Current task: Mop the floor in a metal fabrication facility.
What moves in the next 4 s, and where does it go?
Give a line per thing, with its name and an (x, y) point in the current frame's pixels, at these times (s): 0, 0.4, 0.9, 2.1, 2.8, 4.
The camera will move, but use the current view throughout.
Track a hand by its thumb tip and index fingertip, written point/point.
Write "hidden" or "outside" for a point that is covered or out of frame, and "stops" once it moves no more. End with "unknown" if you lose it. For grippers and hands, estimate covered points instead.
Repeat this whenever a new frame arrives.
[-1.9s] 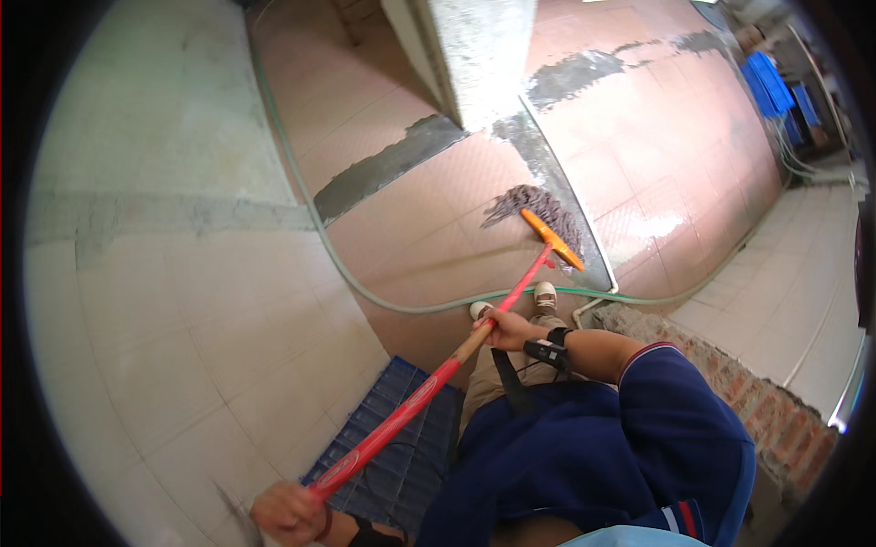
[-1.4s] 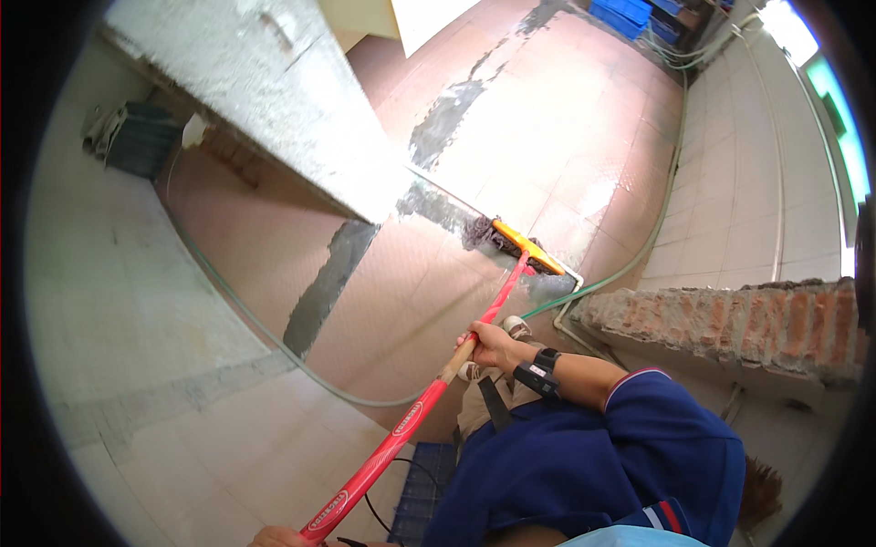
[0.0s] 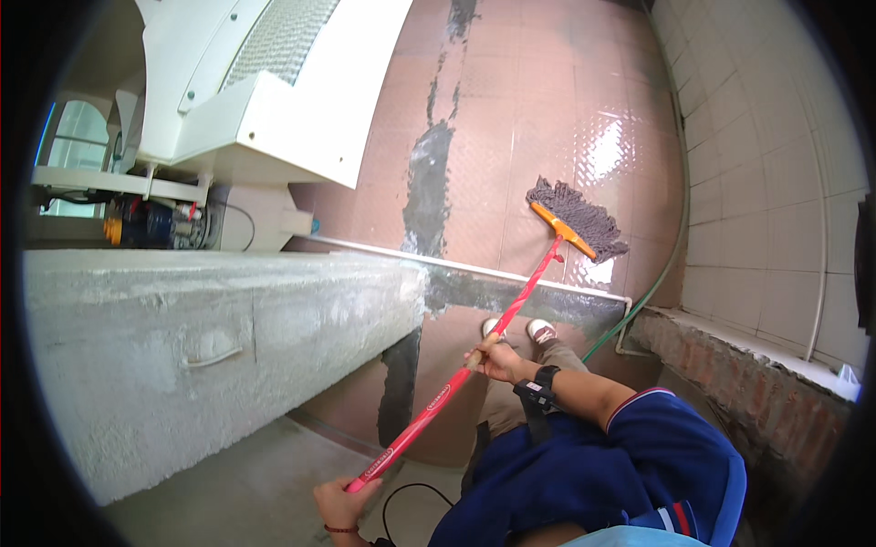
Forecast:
red-handled string mop with orange head: (478, 357) (579, 221) (594, 195) (687, 64) (685, 162) (748, 73)
left hand: (373, 481)/(354, 486) (479, 309)/(461, 306) (431, 246)/(399, 239) unknown
right hand: (476, 345)/(475, 347) (533, 250)/(525, 254) (596, 188)/(569, 193) (671, 136)/(669, 136) (590, 208)/(591, 208) (702, 115)/(701, 116)

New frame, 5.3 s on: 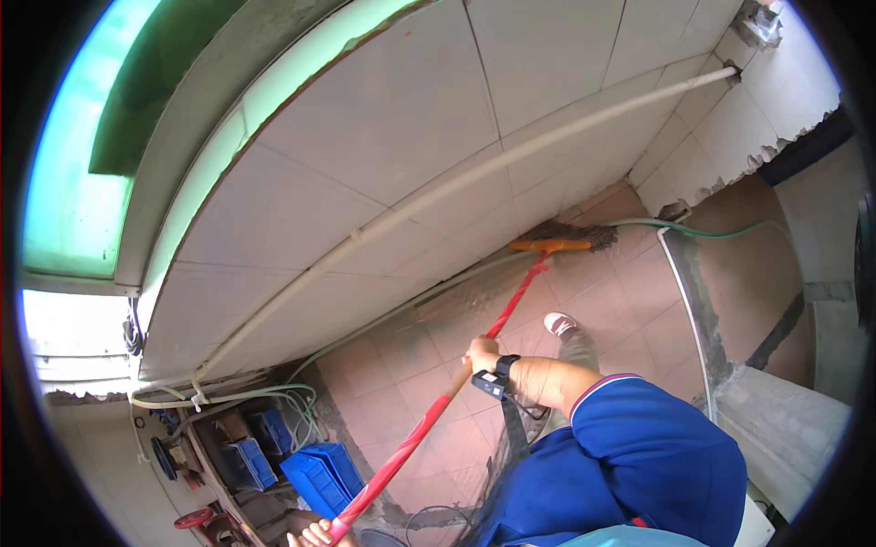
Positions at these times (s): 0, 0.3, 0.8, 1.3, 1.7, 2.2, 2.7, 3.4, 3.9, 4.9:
red-handled string mop with orange head: (458, 380) (408, 426) (473, 450) (585, 313) (590, 251) (547, 274) (436, 389) (419, 495) (511, 424) (332, 424)
left hand: (298, 540)/(320, 546) outside (221, 545)/outside (355, 317)/(378, 367) (369, 243)/(398, 296) (290, 352)/(332, 406) outside unknown
right hand: (467, 340)/(469, 344) (421, 379)/(421, 384) (495, 386)/(497, 394) (581, 309)/(581, 308) (575, 255)/(574, 255) (538, 274)/(536, 271) (430, 369)/(428, 368) (433, 434)/(439, 437) (553, 373)/(551, 375) (362, 384)/(368, 388)

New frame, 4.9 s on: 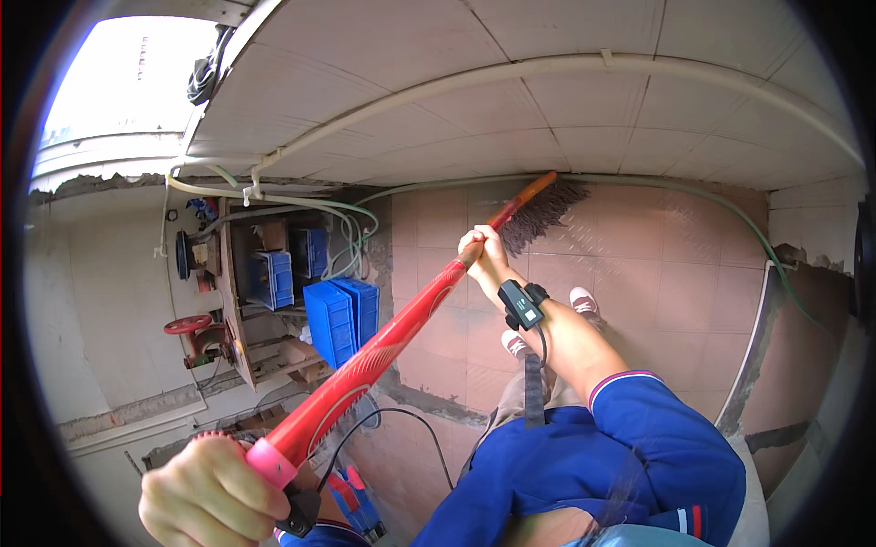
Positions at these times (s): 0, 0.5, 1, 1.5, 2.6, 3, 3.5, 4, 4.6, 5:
red-handled string mop with orange head: (471, 254) (422, 425) (445, 527) (534, 514) (415, 405) (413, 486) (442, 484) (368, 406) (336, 378) (351, 383)
right hand: (479, 226)/(484, 233) (470, 329)/(480, 333) (466, 441)/(474, 444) (512, 485)/(514, 486) (450, 346)/(450, 345) (434, 446)/(434, 446) (468, 458)/(467, 458) (396, 377)/(397, 379) (361, 355)/(362, 356) (373, 363)/(374, 362)

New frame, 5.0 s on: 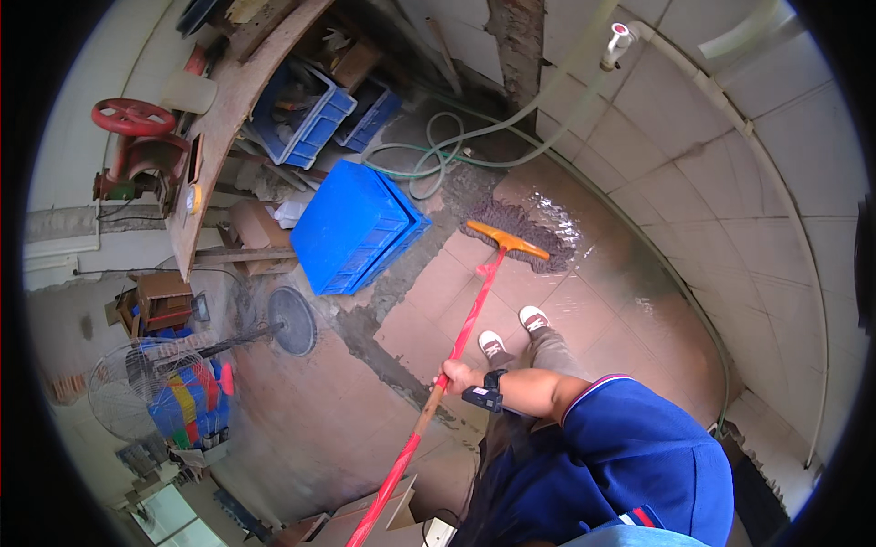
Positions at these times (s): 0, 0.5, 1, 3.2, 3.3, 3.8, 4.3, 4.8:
red-handled string mop with orange head: (427, 414) (450, 338) (423, 387) hidden (504, 435) (490, 499) (499, 507) (518, 472)
small white scrap of debris: hidden hidden hidden (622, 310) (646, 302) hidden hidden hidden
left hand: outside (250, 473)/(275, 490) (220, 460)/(243, 473) unknown
right hand: (436, 371)/(435, 368) (471, 301)/(470, 300) (454, 345)/(452, 342) (634, 307)/(632, 306) (661, 307)/(657, 305) unknown

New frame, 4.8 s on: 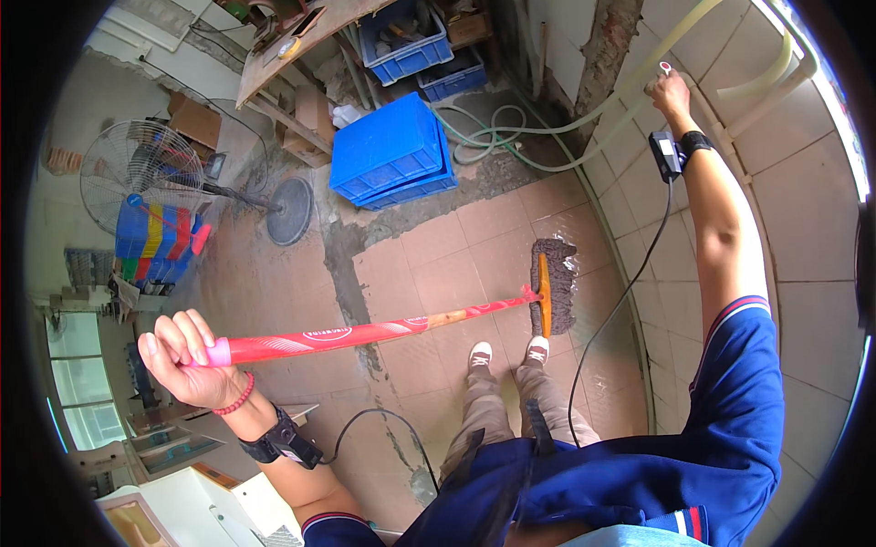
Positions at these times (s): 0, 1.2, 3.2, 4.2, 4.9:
red-handled string mop with orange head: (446, 319) (358, 326) (416, 315) (460, 382) (445, 368)
left hand: (149, 337)/(173, 362) (170, 421)/(189, 432) (299, 442)/(317, 435) (366, 481)/(358, 483) (336, 469)/(320, 463)
right hand: (655, 86)/(659, 80) (437, 274)/(435, 276) (508, 268)/(519, 265) (489, 338)/(487, 344) (456, 344)/(455, 345)

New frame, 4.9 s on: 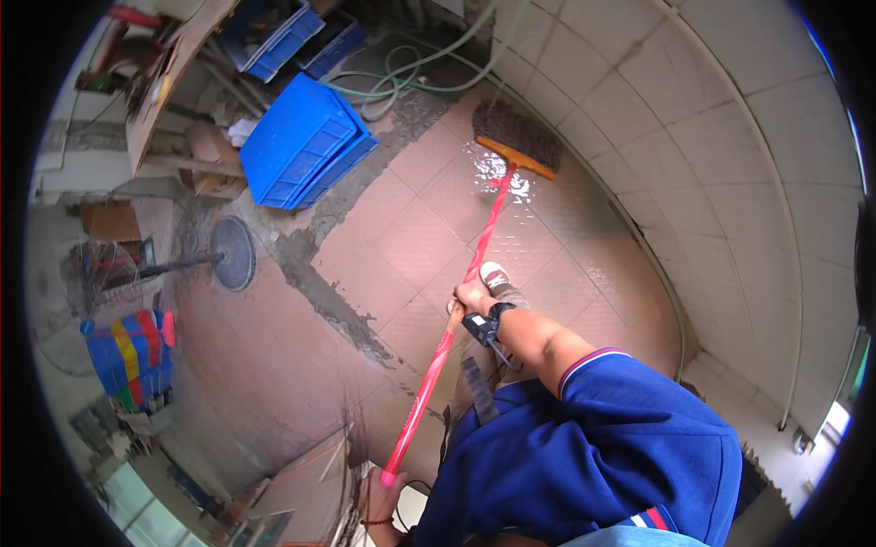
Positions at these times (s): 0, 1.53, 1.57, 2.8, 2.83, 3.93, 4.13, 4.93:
red-handled string mop with orange head: (456, 317) (466, 333) (465, 330) (444, 342) (443, 339) (479, 318) (474, 318) (478, 308)
left hand: (405, 478)/(385, 480) (445, 487)/(436, 481) (447, 484)/(438, 479) (390, 514)/(387, 518) (389, 512)/(386, 516) (423, 477)/(418, 482) (419, 471)/(413, 477) (421, 466)/(420, 469)
right hand: (453, 289)/(453, 291) (464, 291)/(467, 294) (466, 293)/(468, 294) (443, 279)/(456, 292) (445, 275)/(458, 288) (478, 279)/(478, 286) (473, 279)/(471, 291) (484, 259)/(485, 261)

